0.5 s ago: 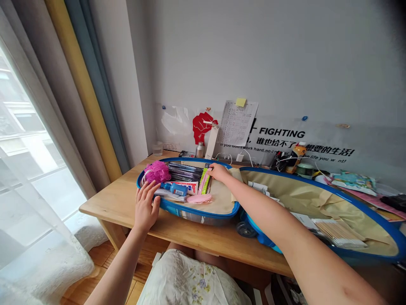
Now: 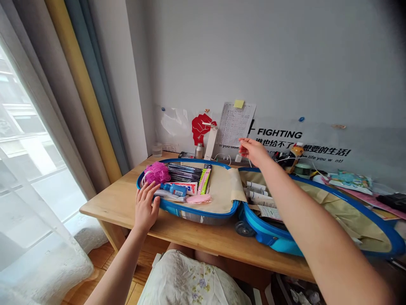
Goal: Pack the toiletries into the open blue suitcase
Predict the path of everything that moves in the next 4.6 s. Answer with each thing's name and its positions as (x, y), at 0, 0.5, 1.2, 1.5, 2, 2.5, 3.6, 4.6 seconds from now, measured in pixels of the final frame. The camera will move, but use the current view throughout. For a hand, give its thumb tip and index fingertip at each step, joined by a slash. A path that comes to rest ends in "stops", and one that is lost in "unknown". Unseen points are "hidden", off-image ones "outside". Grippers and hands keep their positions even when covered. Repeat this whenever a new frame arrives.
green packaged razor: hidden hidden hidden (249, 164) (210, 179) (209, 180) stops
long white box: (271, 213) (271, 213) (271, 213) (271, 213) (271, 213) (271, 213) (271, 213) (287, 218)
right hand: (235, 142)/(235, 143) (283, 223)/(276, 216) unknown

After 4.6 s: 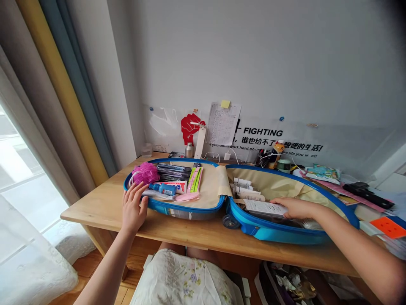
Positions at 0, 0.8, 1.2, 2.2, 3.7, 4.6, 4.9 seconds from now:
small white tube: (251, 194) (251, 194) (225, 188) (171, 175) (170, 178) stops
white tube with white cap: (242, 181) (242, 181) (242, 181) (242, 181) (242, 181) (242, 174) (218, 168)
right hand: (289, 217)/(268, 205) (259, 198)/(253, 188) unknown

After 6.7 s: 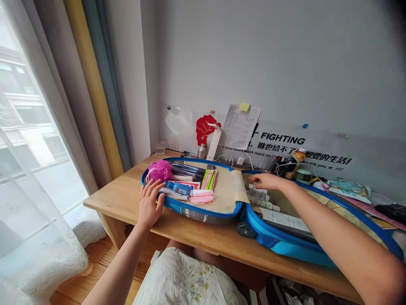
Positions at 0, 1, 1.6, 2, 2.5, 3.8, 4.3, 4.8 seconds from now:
small grayish tube: (255, 186) (200, 168) (180, 172) (183, 169) (183, 169) hidden hidden hidden
small white tube with dark band: (259, 192) (259, 192) (259, 192) (259, 192) (258, 188) (186, 168) (183, 169) (182, 170)
right hand: (253, 186)/(251, 183) (204, 172)/(204, 168) (182, 175)/(184, 171) (191, 168)/(188, 166) (258, 186)/(254, 184) (188, 170)/(187, 166) (183, 172)/(185, 169) (184, 174)/(185, 170)

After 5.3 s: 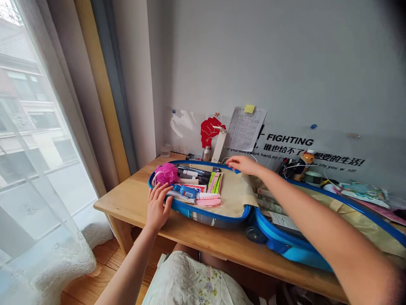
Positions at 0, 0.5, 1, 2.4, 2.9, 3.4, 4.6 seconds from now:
long white box: (284, 221) (293, 224) hidden (187, 165) stops
glossy black package: hidden (321, 240) (321, 240) hidden hidden hidden (183, 187)
left hand: (170, 195)/(173, 187) (170, 195)/(172, 187) (170, 195)/(173, 187) (170, 195)/(173, 187) (169, 195)/(172, 187) (170, 195)/(172, 187) (177, 191)/(179, 178)
right hand: (229, 165)/(224, 165) (307, 232)/(289, 221) unknown

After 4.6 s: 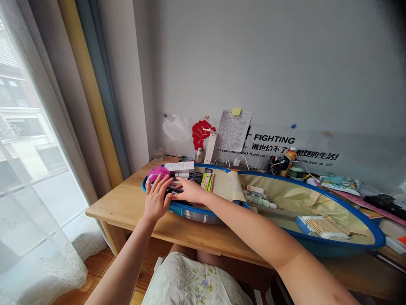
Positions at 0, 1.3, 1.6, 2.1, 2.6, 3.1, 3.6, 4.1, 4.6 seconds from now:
glossy black package: (175, 188) (181, 198) stops
white and green bottle: (261, 202) (256, 201) (256, 200) (214, 173) (180, 184) (184, 185) stops
gray bottle with white cap: hidden (255, 195) (255, 195) (255, 195) (255, 195) (255, 195) (257, 198) (241, 169) (182, 176)
left hand: (170, 193)/(171, 180) (167, 193)/(173, 188) stops
right hand: (170, 198)/(171, 180) (256, 203)/(260, 203) (261, 205)/(263, 202) (219, 179)/(215, 173) (186, 189)/(179, 182) (229, 168)/(227, 170) (266, 206)/(261, 201) (247, 178)/(245, 173) (187, 181)/(187, 177)

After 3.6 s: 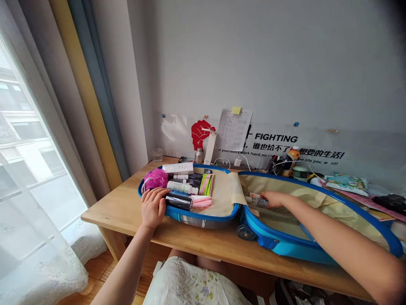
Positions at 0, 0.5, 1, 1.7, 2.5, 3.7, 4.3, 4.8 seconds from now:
gray bottle with white cap: (258, 201) (241, 170) (179, 178) (183, 179) stops
small flat white box: (254, 194) (254, 194) (254, 194) (255, 196) (255, 198) (199, 199) stops
right hand: (268, 208)/(263, 203) (248, 179)/(245, 173) (186, 183)/(186, 179) (200, 170)/(196, 167) (261, 203)/(258, 201) (212, 188)/(207, 190) (206, 198)/(200, 197) (205, 192)/(203, 195)

